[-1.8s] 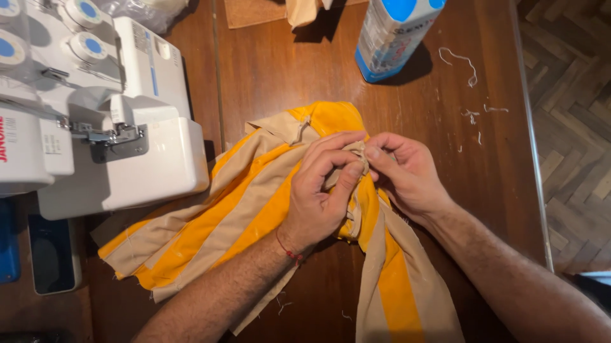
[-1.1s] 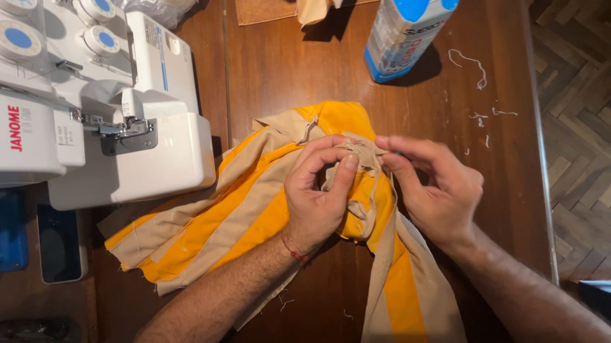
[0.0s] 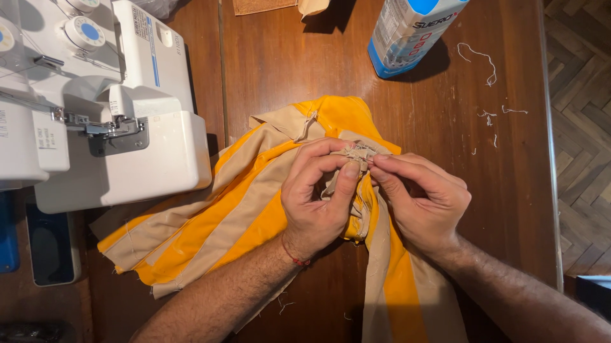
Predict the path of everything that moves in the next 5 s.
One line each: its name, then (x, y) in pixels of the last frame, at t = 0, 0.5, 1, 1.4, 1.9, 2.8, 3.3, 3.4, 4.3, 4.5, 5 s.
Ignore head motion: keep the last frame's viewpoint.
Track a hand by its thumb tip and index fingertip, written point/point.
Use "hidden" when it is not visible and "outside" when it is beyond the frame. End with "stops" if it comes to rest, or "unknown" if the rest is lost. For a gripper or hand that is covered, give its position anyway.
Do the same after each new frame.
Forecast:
green seam ripper: hidden hidden hidden (416, 128) (395, 139) (387, 150) (387, 152) (387, 153) (395, 148) stops
left hand: (355, 163)/(350, 164) (354, 163)/(354, 163) (364, 165)/(361, 167) (363, 164)/(360, 167) (366, 165)/(362, 166) (368, 169)/(362, 166) (370, 165)/(364, 169) (363, 162)/(361, 168) (361, 161)/(363, 158) (356, 161)/(358, 157) (379, 176)/(364, 168)
right hand: (373, 166)/(378, 162) (364, 169)/(369, 158) (365, 169)/(367, 163) (415, 137)/(400, 150) (376, 165)/(378, 151) (375, 165)/(382, 163) (377, 171)/(378, 169) (380, 167)/(382, 168) (386, 164)/(390, 167) (383, 162)/(389, 161) (377, 164)/(385, 163)

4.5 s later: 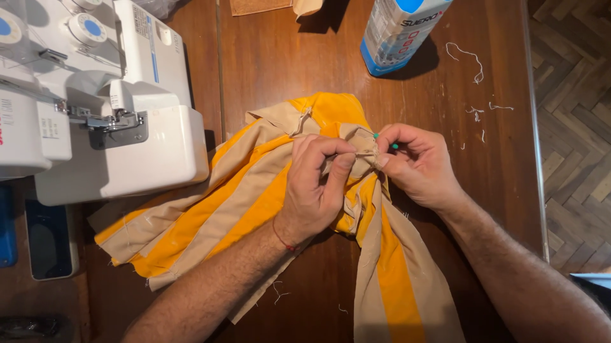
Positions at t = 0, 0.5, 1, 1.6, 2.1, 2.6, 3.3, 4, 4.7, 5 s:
yellow and beige striped garment: (356, 192) (355, 197) (356, 201) (350, 189) (347, 195) (348, 196) (346, 200) stops
green seam ripper: (385, 141) (388, 140) (381, 145) (384, 141) (380, 143) (407, 131) (386, 140) (368, 148) (369, 145) (370, 143)
left hand: (348, 154)/(350, 151) (370, 169)/(356, 162) (360, 165)/(354, 155) (352, 153)/(343, 143) (352, 158)/(339, 146) (351, 156)/(332, 143) (355, 165)/(340, 153) (348, 159)/(332, 147) (364, 163)/(341, 152) (366, 162)/(341, 153)
right hand: (375, 157)/(381, 157) (369, 159)/(377, 158) (364, 161)/(369, 164) (369, 154)/(372, 153) (359, 154)/(363, 152) (425, 125)/(398, 119) (383, 111)/(364, 140) (371, 120)/(355, 153) (373, 115)/(360, 145) (373, 112)/(361, 141)

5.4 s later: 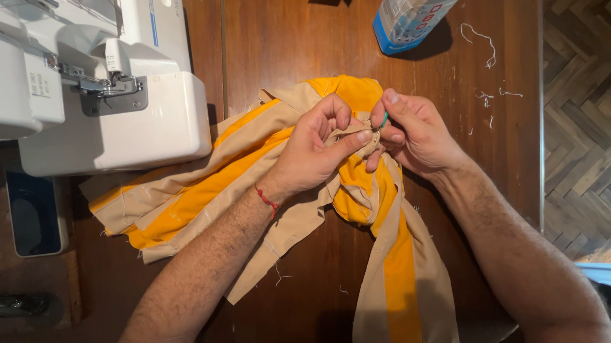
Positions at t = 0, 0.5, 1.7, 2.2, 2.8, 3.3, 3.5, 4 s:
yellow and beige striped garment: (353, 177) (355, 176) (367, 179) (365, 181) (364, 177) (370, 182) (367, 181) (367, 178)
green seam ripper: (384, 120) (379, 127) (408, 107) (403, 111) (408, 102) (397, 120) (391, 119) (390, 117)
left hand: (380, 139)/(353, 130) (372, 136)/(345, 129) (377, 139)/(351, 143) (376, 138)/(370, 146) (372, 132)/(367, 140) (380, 136)/(376, 145) (378, 134)/(373, 146) (377, 133)/(370, 147)
right hand: (389, 93)/(371, 121) (385, 103)/(364, 131) (383, 133)/(392, 103) (379, 134)/(384, 103) (387, 122)/(389, 87) (413, 100)/(386, 120) (406, 95)/(381, 117) (402, 89)/(380, 113)

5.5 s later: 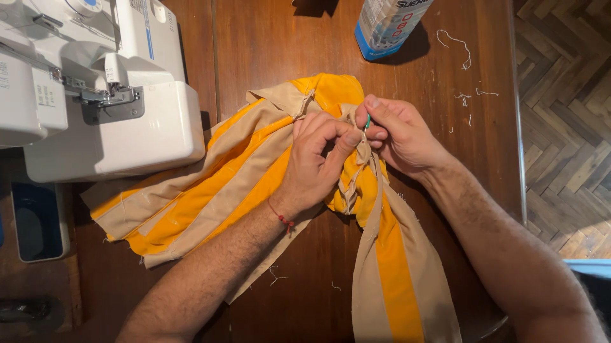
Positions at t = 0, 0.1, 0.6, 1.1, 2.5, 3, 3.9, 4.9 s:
green seam ripper: (368, 121) (370, 121) hidden hidden (398, 116) (400, 115) (396, 109) (397, 117)
left hand: (358, 133)/(352, 145) (366, 145)/(356, 145) (364, 152)/(354, 145) (362, 147)/(355, 146) (358, 137)/(350, 147) (357, 138)/(341, 145) (355, 139)/(350, 146) (364, 147)/(364, 146)
right hand: (371, 97)/(355, 123) (372, 95)/(356, 121) (368, 94)/(357, 121) (370, 96)/(360, 123) (364, 136)/(397, 132) (365, 129)/(396, 134) (367, 131)/(396, 128) (372, 133)/(397, 131)

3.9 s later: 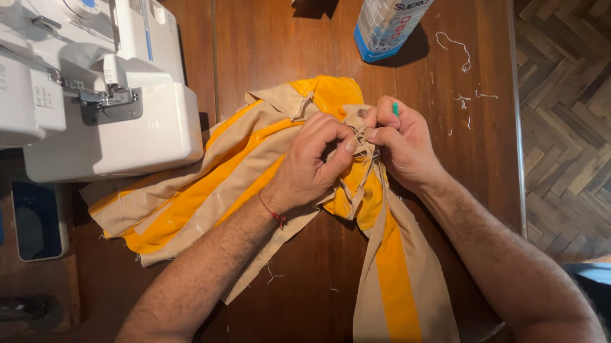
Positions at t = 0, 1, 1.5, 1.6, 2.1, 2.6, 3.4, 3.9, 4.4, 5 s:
green seam ripper: (395, 111) (396, 119) (399, 139) (388, 133) (382, 149) (379, 150) (381, 146) (374, 152) (376, 152) hidden
left hand: (354, 140)/(348, 147) (362, 148)/(362, 147) (355, 141)/(355, 137) (350, 138)/(352, 133) (345, 138)/(347, 133) (346, 137)/(349, 137) (342, 136)/(346, 137) (332, 132)/(342, 142) (331, 130)/(340, 146) (334, 135)/(344, 147)
right hand: (365, 132)/(395, 129) (371, 134)/(395, 133) (395, 133)/(382, 128) (375, 130)/(374, 124) (366, 142)/(380, 148) (360, 145)/(372, 145) (361, 142)/(373, 141) (354, 143)/(364, 143) (352, 144)/(361, 145) (349, 146)/(359, 144)

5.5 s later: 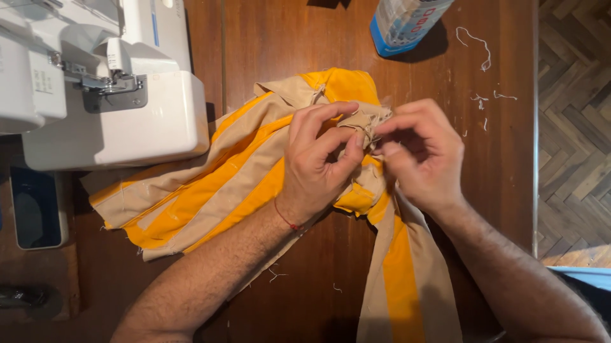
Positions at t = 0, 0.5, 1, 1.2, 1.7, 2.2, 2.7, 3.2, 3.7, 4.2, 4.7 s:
yellow and beige striped garment: (361, 175) (366, 178) (363, 177) (364, 177) (380, 185) (378, 182) (371, 162) (370, 168) (370, 172) stops
green seam ripper: hidden (390, 131) (399, 127) (397, 130) (391, 138) (386, 145) (426, 159) (401, 164) (400, 170) (394, 169) (387, 170)
left hand: (361, 133)/(358, 141) (362, 135)/(358, 146) (377, 146)/(386, 130) (370, 140)/(375, 132) (377, 172)/(380, 165) (371, 173)/(374, 181) (373, 180)/(368, 174) (359, 164)/(358, 157) (354, 177)/(356, 164) (349, 175)/(357, 168) (355, 171)/(360, 167)
right hand: (386, 135)/(383, 129) (374, 130)/(374, 138) (380, 126)/(381, 134) (385, 129)/(385, 137) (387, 150)/(385, 154) (378, 162)/(373, 155) (414, 155)/(426, 158) (399, 172)/(414, 165) (397, 185)/(417, 175) (389, 185)/(406, 173) (370, 190)/(396, 175)

